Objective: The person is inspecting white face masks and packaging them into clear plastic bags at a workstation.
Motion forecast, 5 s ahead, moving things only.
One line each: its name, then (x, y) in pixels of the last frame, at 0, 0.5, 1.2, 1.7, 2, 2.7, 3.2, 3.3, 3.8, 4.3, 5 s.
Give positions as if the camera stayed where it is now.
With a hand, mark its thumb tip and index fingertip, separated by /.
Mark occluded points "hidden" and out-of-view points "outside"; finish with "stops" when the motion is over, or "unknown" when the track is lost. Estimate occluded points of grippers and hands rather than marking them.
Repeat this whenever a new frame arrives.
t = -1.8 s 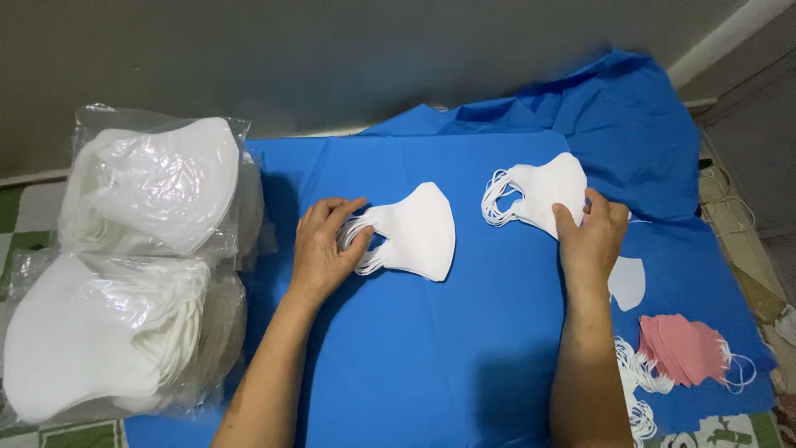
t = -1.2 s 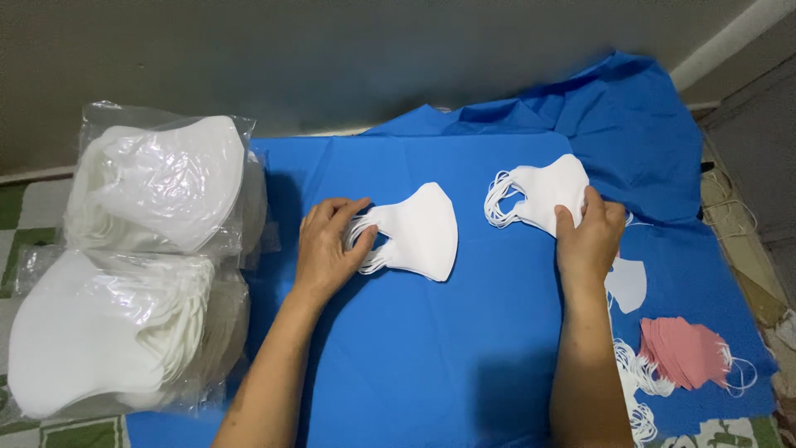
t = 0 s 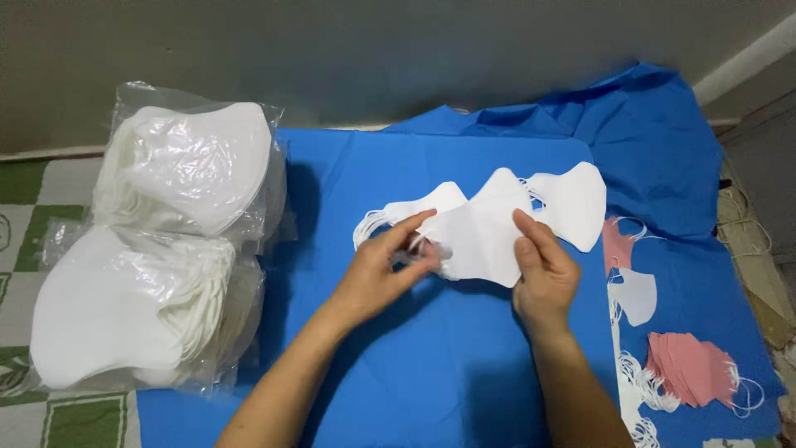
white face mask: (483, 233) (431, 234) (434, 235) (434, 235) (434, 235) (434, 235) (434, 235) (434, 235) hidden hidden hidden
white face mask: (573, 204) (573, 204) (573, 204) (568, 204) (568, 205) (592, 205) (475, 239) (460, 237) (432, 234) stops
left hand: (440, 272)/(435, 212) (383, 227)/(383, 208) (388, 240)/(385, 204) (389, 227)/(381, 201) (391, 229)/(382, 202) (387, 225)/(379, 200) (432, 275)/(431, 229) (408, 242)/(407, 216) (390, 231)/(386, 207) (386, 235)/(386, 211) (393, 228)/(383, 204)
right hand: (515, 241)/(519, 216) (459, 243)/(468, 207) (523, 218)/(529, 200) (568, 217)/(604, 205) (569, 216)/(607, 197) (592, 226)/(600, 197) (503, 255)/(509, 229) (494, 248)/(501, 216) (457, 243)/(462, 210) (491, 232)/(494, 212) (570, 221)/(599, 209)

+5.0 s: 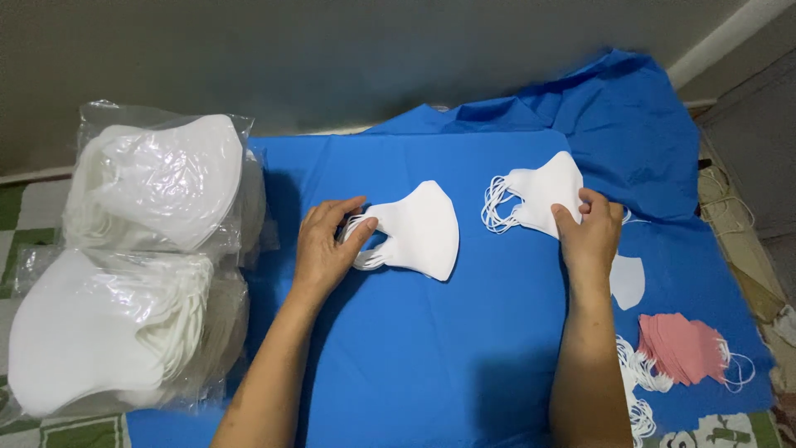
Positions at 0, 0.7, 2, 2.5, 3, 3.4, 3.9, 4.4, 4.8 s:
white face mask: (549, 194) (549, 195) (430, 227) (421, 231) stops
left hand: (377, 225)/(366, 201) (378, 226)/(366, 203) (382, 244)/(370, 194) (379, 235)/(377, 205) (378, 229)/(383, 207) (377, 230)/(382, 208) (377, 231)/(383, 208) (376, 231)/(381, 207) (374, 228)/(369, 190)
right hand: (554, 209)/(582, 195) (562, 212)/(580, 193) (457, 244)/(463, 208) (444, 240)/(443, 212) (446, 235)/(455, 202) (571, 200)/(600, 184) (551, 209)/(578, 195) (571, 204)/(581, 197) (579, 201)/(587, 190)

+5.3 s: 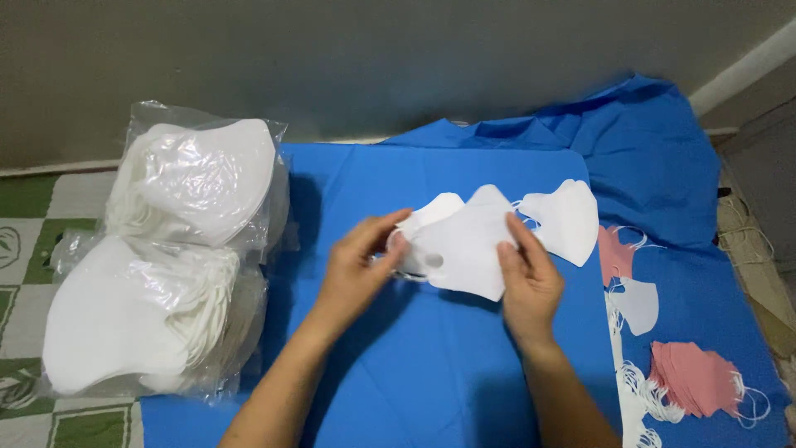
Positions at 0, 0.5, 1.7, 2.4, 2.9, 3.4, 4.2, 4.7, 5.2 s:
white face mask: (470, 245) (435, 242) (442, 242) (442, 242) hidden hidden hidden hidden hidden
white face mask: (563, 220) (563, 220) (560, 221) (546, 243) (446, 240) (440, 243) (439, 242) (439, 242) hidden
white face mask: hidden hidden hidden hidden (570, 224) (570, 224) (567, 224) (523, 243) (441, 240)
left hand: (408, 244)/(409, 213) (393, 244)/(394, 207) (390, 240)/(389, 202) (422, 261)/(404, 202) (387, 232)/(388, 217) (377, 243)/(390, 213) (393, 246)/(388, 216) (424, 268)/(407, 205) (384, 233)/(387, 217)
right hand: (501, 249)/(513, 220) (460, 244)/(458, 223) (560, 232)/(591, 217) (575, 241)/(592, 216) (481, 246)/(482, 220) (467, 251)/(465, 227) (575, 235)/(598, 228) (554, 247)/(591, 213) (474, 246)/(481, 216)

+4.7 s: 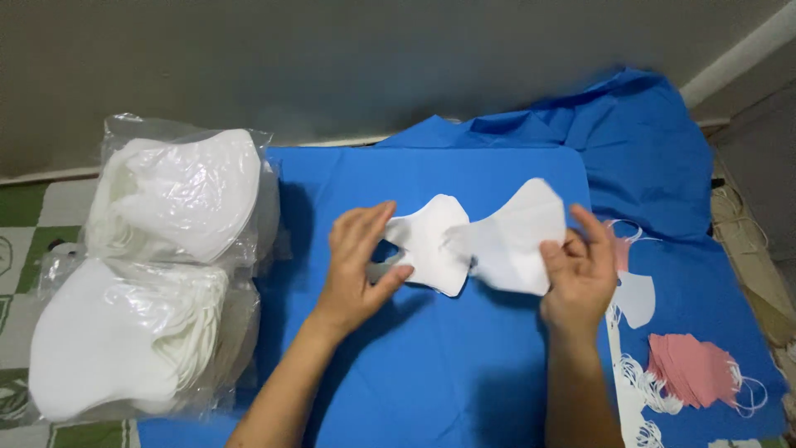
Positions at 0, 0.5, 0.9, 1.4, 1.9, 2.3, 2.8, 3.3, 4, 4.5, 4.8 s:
white face mask: (516, 240) (433, 239) (426, 240) (435, 242) stops
large bunch of white face masks: hidden hidden hidden hidden (594, 318) (594, 318) (594, 319) (593, 313) (616, 230) (561, 219) (559, 209)
left hand: (416, 269)/(396, 206) (375, 234)/(378, 218) (387, 243)/(389, 213) (385, 242)/(390, 220) (374, 247)/(378, 229) (373, 247)/(378, 223) (372, 247)/(377, 224) (383, 243)/(388, 222) (390, 244)/(395, 222) stops
right hand: (547, 243)/(583, 208) (467, 244)/(473, 213) (449, 248)/(451, 222) (569, 252)/(575, 226) (608, 340)/(629, 339) (570, 331)/(587, 308) (561, 306)/(604, 308) (581, 322)/(598, 317) (605, 263)/(591, 223) (545, 256)/(534, 199) (558, 262)/(551, 198)

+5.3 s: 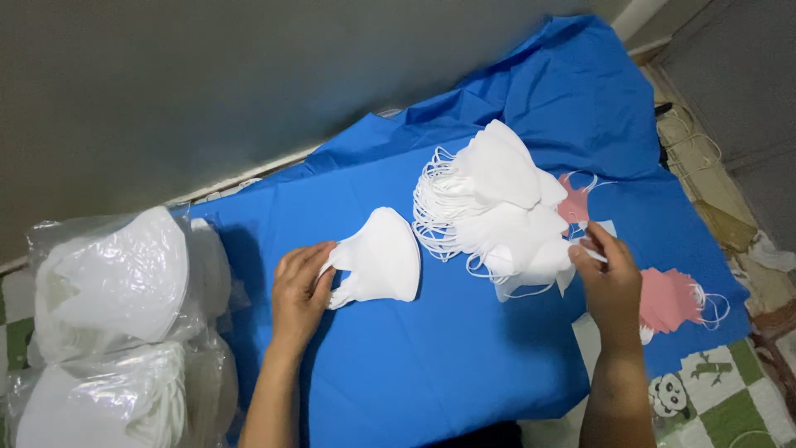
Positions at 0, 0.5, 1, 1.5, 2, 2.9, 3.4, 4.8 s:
small bunch of white face masks: (537, 261) (535, 262) (582, 305) (516, 178) (494, 190) (484, 202) (474, 214) (474, 214)
white face mask: hidden hidden hidden hidden (494, 182) (500, 211) (380, 279) (349, 275)
left hand: (334, 268)/(335, 243) (333, 270)/(332, 240) (336, 275)/(331, 246) (336, 271)/(333, 241) (335, 275)/(333, 245) (305, 295)/(294, 245) (326, 299)/(321, 269) (310, 280)/(310, 261)
right hand: (573, 247)/(592, 224) (556, 259)/(568, 238) (622, 280)/(624, 269) (559, 183)/(563, 176) (505, 195)/(528, 169) (543, 226)/(538, 177) (425, 276)/(412, 256) (388, 271)/(379, 252)

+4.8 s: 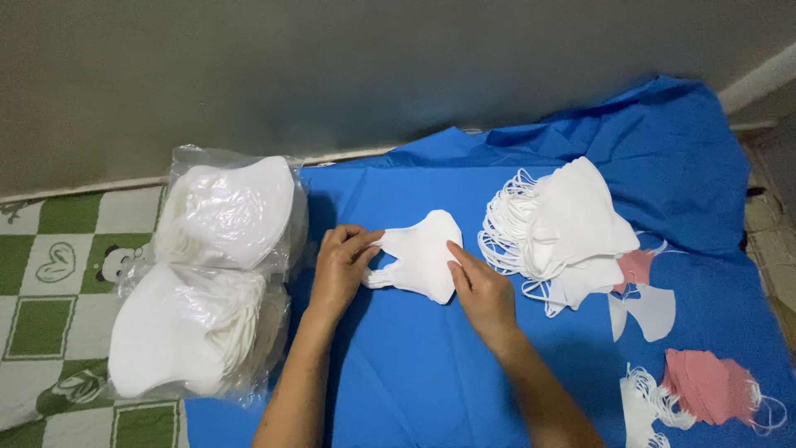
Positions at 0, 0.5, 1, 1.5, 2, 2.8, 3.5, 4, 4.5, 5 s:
white face mask: (582, 214) (575, 214) (569, 215) (534, 251) (426, 256) stops
white face mask: hidden hidden hidden (575, 206) (575, 206) (575, 206) (565, 207) (562, 207) (560, 207) (544, 237)
left hand: (380, 254)/(384, 236) (377, 244)/(372, 220) (381, 245)/(378, 227) (442, 289)/(426, 217) (377, 243)/(380, 227) (376, 254)/(382, 233) (378, 251)/(381, 228) (378, 252)/(381, 228) (377, 253)/(380, 229) (409, 267)/(403, 213)
right hand: (452, 263)/(449, 244) (582, 232)/(611, 206) (574, 237)/(600, 206) (567, 264)/(589, 221) (464, 265)/(457, 237) (457, 266)/(451, 243) (568, 231)/(594, 196) (566, 231)/(587, 199) (565, 233)/(591, 192) (594, 242)/(591, 214)

